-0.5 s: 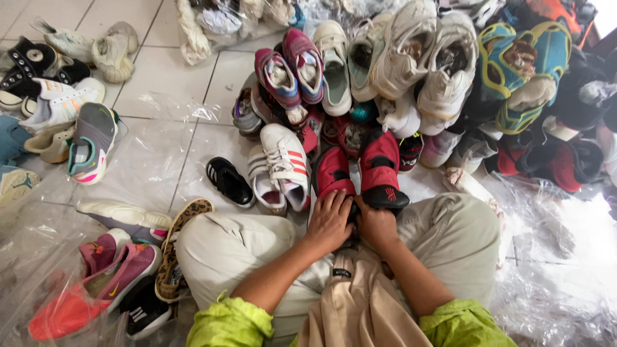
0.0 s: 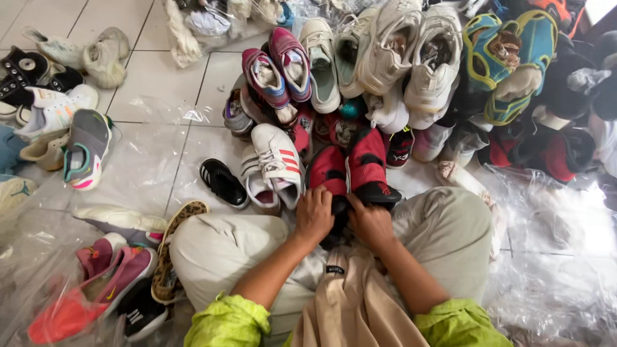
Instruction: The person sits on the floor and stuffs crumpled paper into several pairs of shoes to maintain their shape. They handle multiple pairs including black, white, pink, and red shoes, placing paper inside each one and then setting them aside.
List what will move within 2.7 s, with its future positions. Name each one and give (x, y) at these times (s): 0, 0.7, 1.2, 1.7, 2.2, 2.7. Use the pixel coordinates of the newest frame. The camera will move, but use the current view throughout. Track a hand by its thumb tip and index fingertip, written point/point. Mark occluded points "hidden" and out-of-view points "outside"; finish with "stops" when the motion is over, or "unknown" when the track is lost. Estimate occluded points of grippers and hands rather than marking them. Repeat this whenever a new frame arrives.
red strap sneaker with black heel: (328, 175) (319, 163) (319, 160) (321, 159) stops
left hand: (330, 214)/(328, 196) (315, 190)/(312, 188) (313, 185)/(312, 184) (312, 182)/(315, 179) (326, 187)/(325, 178) (327, 190)/(327, 177)
right hand: (351, 213)/(348, 196) (352, 208)/(346, 198) (359, 204)/(353, 194) (365, 199)/(357, 196) (363, 224)/(365, 222) (354, 210)/(354, 194)

